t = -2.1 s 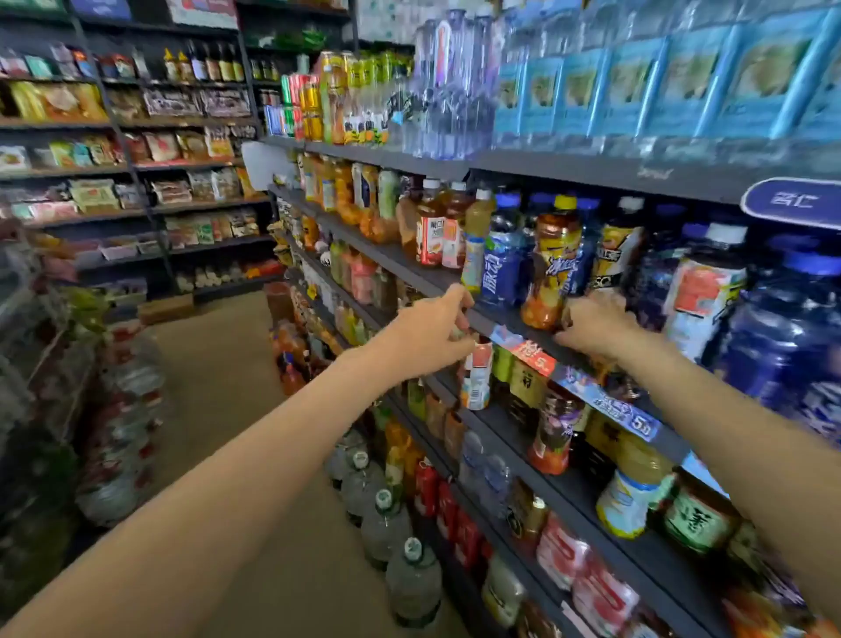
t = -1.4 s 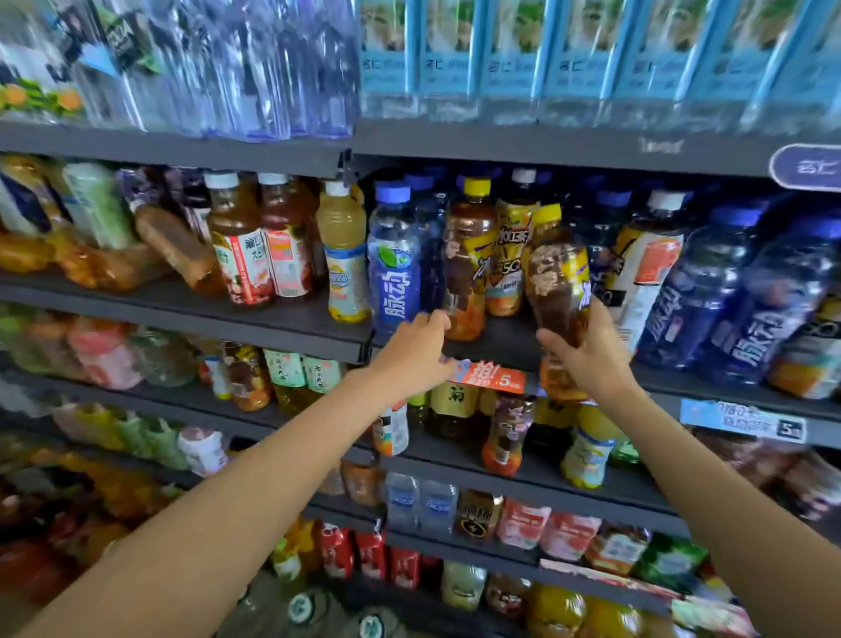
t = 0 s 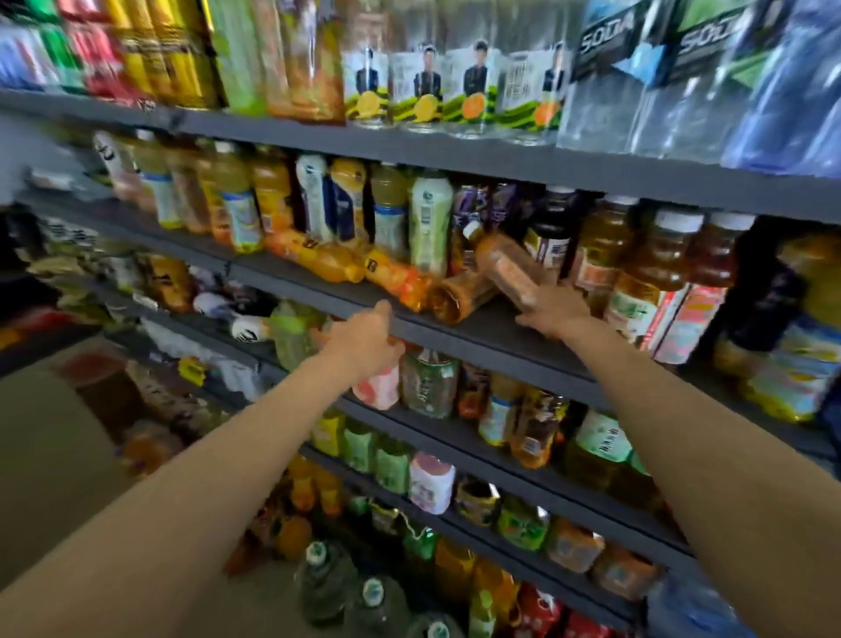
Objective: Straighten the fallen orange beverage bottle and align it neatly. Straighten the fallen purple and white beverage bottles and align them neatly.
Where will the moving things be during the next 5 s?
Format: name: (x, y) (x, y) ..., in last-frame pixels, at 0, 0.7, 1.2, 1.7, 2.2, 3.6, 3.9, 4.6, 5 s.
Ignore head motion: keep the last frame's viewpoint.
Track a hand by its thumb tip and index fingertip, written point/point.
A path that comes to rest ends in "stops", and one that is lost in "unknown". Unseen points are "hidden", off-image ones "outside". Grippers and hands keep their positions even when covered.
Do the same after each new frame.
amber tea bottle with white cap: (506, 267) (555, 264) (553, 271) (553, 271) (553, 271) (553, 271) (553, 271) (553, 271) hidden
amber tea bottle with white cap: (463, 295) (472, 283) (474, 291) (475, 249) (476, 251) (428, 232) (428, 232) hidden hidden
orange juice bottle with yellow cap: (397, 278) (397, 278) (397, 278) (397, 278) (400, 285) (395, 237) stops
orange juice bottle with yellow cap: (315, 255) (315, 255) (315, 255) (315, 255) (315, 255) (325, 261) (323, 240) (331, 220) (331, 232)
left hand: (399, 341)/(389, 313) (461, 283)/(458, 262) (491, 294)/(466, 274) (465, 286)/(451, 250) (372, 278)/(386, 252) (309, 270)/(329, 231) (309, 256)/(311, 214) (239, 228)/(244, 210) (159, 274)/(165, 265)
right hand: (515, 316)/(546, 268) (514, 303)/(560, 293) (475, 293)/(492, 277) (451, 256)/(480, 258) (459, 259)/(503, 243) (368, 233)/(412, 223) (326, 246)/(330, 223) (305, 238)/(340, 231) (211, 236)/(210, 230)

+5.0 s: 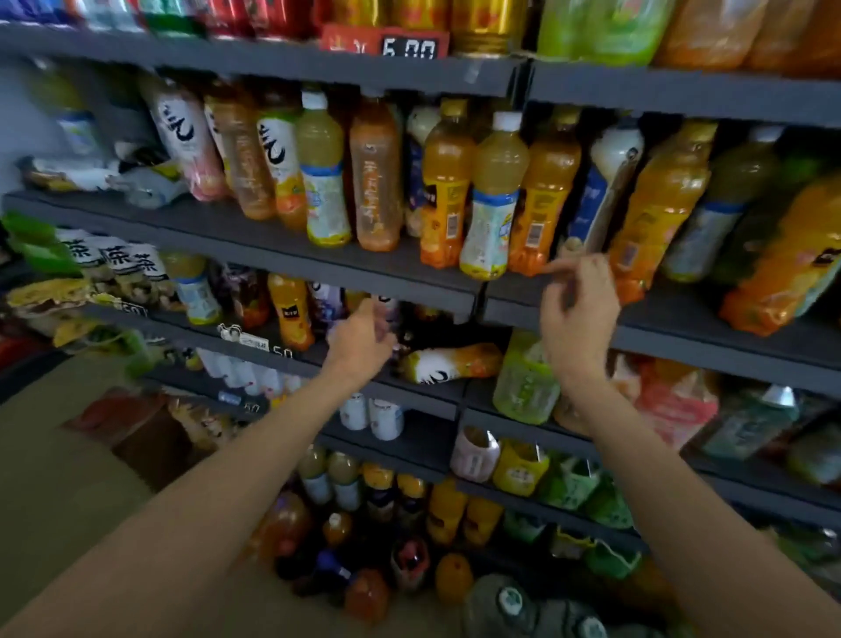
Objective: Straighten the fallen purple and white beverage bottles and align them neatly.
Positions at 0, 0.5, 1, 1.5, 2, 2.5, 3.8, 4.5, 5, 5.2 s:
orange and white soda bottle: (449, 363) (431, 367) (433, 361) (440, 339) (437, 349) stops
purple and white soda bottle: (364, 341) (364, 341) (364, 341) (364, 341) (359, 337) (353, 355) (352, 329) stops
dark cola bottle with white label: (72, 174) (72, 174) (72, 174) (72, 174) (72, 174) (72, 174) (72, 174) (104, 177) (71, 147) (39, 137)
blue and white soda bottle: (154, 184) (154, 184) (154, 184) (154, 184) (154, 184) hidden (100, 170) (55, 152) (10, 129) (10, 129)
left hand: (390, 330)/(384, 312) (351, 389)/(345, 373) (382, 370)/(374, 366) (360, 378)/(355, 362) (318, 373)/(313, 353) (296, 373)/(300, 345) (114, 192)/(109, 180) (87, 194)/(87, 150) (58, 164)/(65, 139) (39, 147)/(42, 133)
right hand: (561, 280)/(549, 269) (447, 385)/(428, 341) (425, 380)/(442, 343) (424, 334)/(464, 326) (365, 364)/(384, 331) (375, 370)/(373, 337) (159, 196)/(166, 205) (107, 175)/(126, 153) (103, 123)/(105, 120) (104, 146)/(106, 141)

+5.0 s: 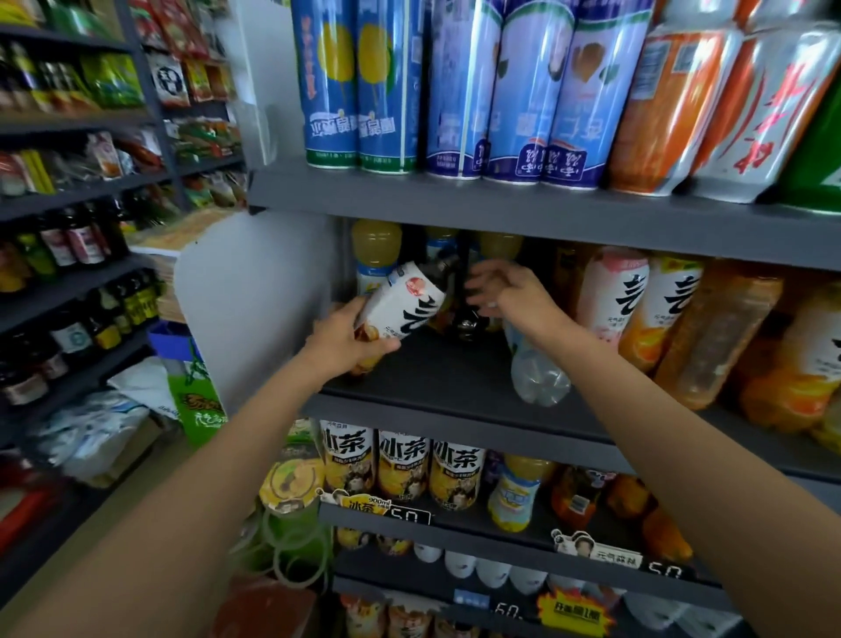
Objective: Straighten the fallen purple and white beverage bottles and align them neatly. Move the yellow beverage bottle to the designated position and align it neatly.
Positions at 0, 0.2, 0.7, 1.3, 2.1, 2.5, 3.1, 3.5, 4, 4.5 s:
dark cola bottle with white label: (398, 309) (356, 299) (366, 291) (364, 285) (360, 292) stops
dark cola bottle with white label: (453, 316) (423, 303) (418, 305) (448, 305) (447, 292) (446, 295) stops
blue and white soda bottle: (536, 362) (536, 362) (536, 362) (536, 362) (531, 350) (536, 351) (536, 309) (542, 310) (544, 328) (544, 328)
left hand: (399, 340)/(377, 296) (375, 318)/(351, 291) (382, 319)/(348, 292) (400, 347)/(390, 312) (463, 350)/(420, 317) (456, 353)/(422, 317) (454, 356)/(421, 321) (531, 366)/(533, 331) outside outside
right hand: (485, 285)/(469, 275) (457, 309)/(441, 298) (438, 347)/(446, 293) (422, 325)/(467, 307) (503, 346)/(537, 337) (526, 349)/(531, 359) (499, 358)/(547, 341) (597, 377)/(603, 371) outside outside

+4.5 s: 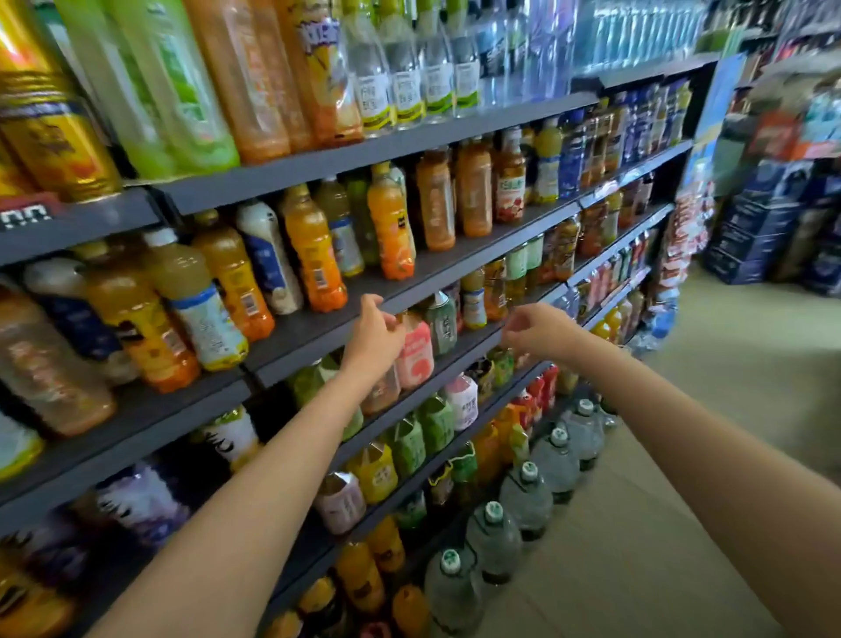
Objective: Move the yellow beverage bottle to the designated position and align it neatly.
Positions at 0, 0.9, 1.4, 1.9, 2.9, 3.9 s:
yellow drink bottle with blue label: (548, 162) (548, 162) (552, 162) (559, 162) (333, 372) hidden
left hand: (401, 322)/(383, 299) (557, 173)/(548, 152) (556, 167)/(538, 158) (564, 173)/(546, 166) (359, 332)/(310, 364) unknown
right hand: (501, 333)/(507, 337) (592, 177)/(604, 168) (571, 147)/(571, 134) (562, 160)/(559, 139) (375, 285)/(353, 287) unknown

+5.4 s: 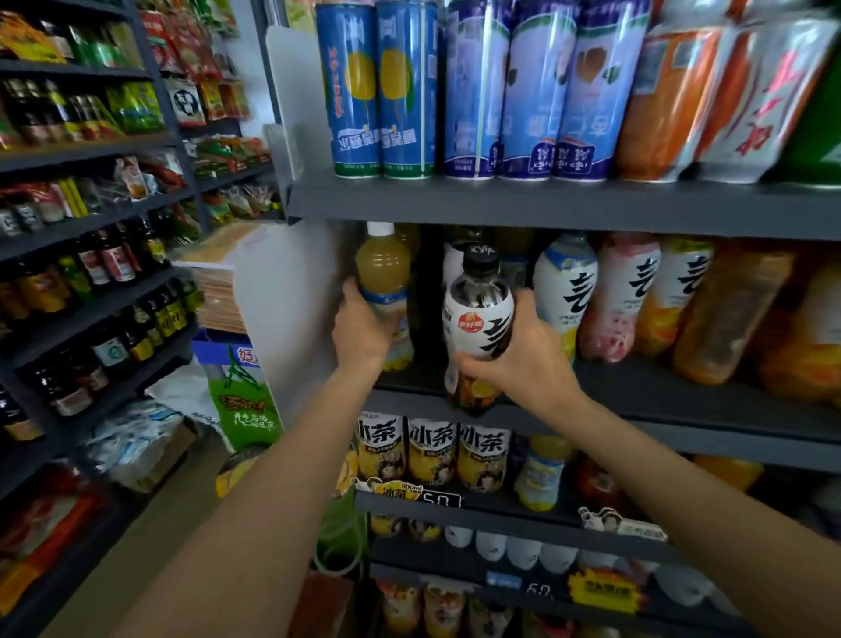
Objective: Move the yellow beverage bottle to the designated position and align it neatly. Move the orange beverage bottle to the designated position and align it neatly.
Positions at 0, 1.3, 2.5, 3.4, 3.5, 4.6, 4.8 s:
dark cola bottle with white label: (477, 329) outside (788, 502) (781, 505) stops
yellow drink bottle with blue label: (385, 296) (372, 307) stops
orange juice bottle with yellow cap: hidden (747, 500) (741, 499) outside outside (776, 329) (754, 315)
amber tea bottle with white cap: (729, 313) (729, 313) (729, 313) (729, 313) (729, 313) (662, 322) (668, 325)
left hand: (400, 312)/(362, 288) (742, 548)/(696, 507) (767, 514)/(704, 460) outside (821, 360)/(782, 321) (693, 338)/(641, 308) (697, 349)/(648, 313)
right hand: (451, 353)/(497, 301) outside (784, 542)/(790, 525) outside outside (745, 365)/(798, 339) (722, 347)/(767, 334)

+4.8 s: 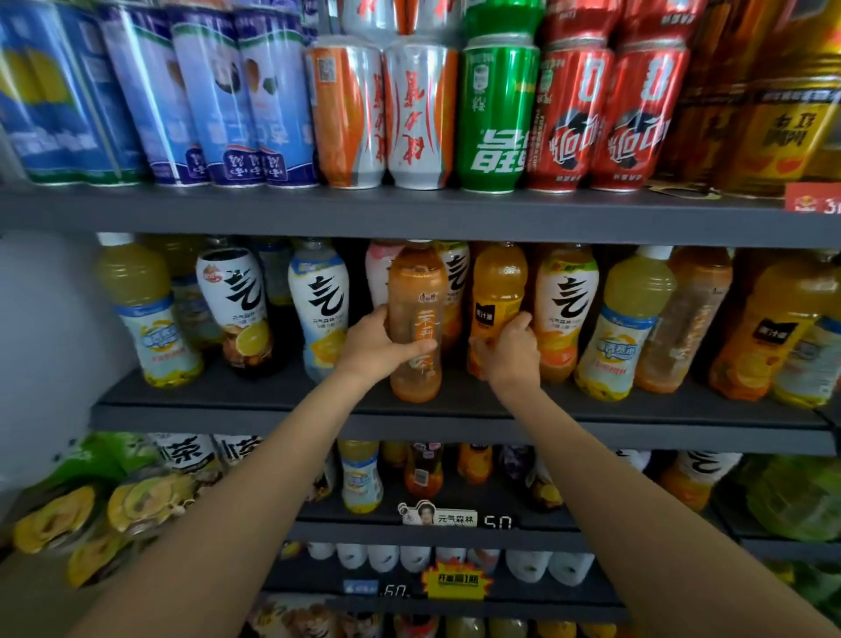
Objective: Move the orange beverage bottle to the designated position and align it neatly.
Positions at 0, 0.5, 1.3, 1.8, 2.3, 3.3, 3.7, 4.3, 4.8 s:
amber tea bottle with white cap: (417, 320) (513, 364) outside outside outside outside outside outside outside
left hand: (435, 340)/(408, 309) (534, 384)/(517, 347) outside outside outside outside outside outside outside
right hand: (473, 336)/(513, 322) (563, 327)/(544, 332) outside outside outside outside outside outside outside

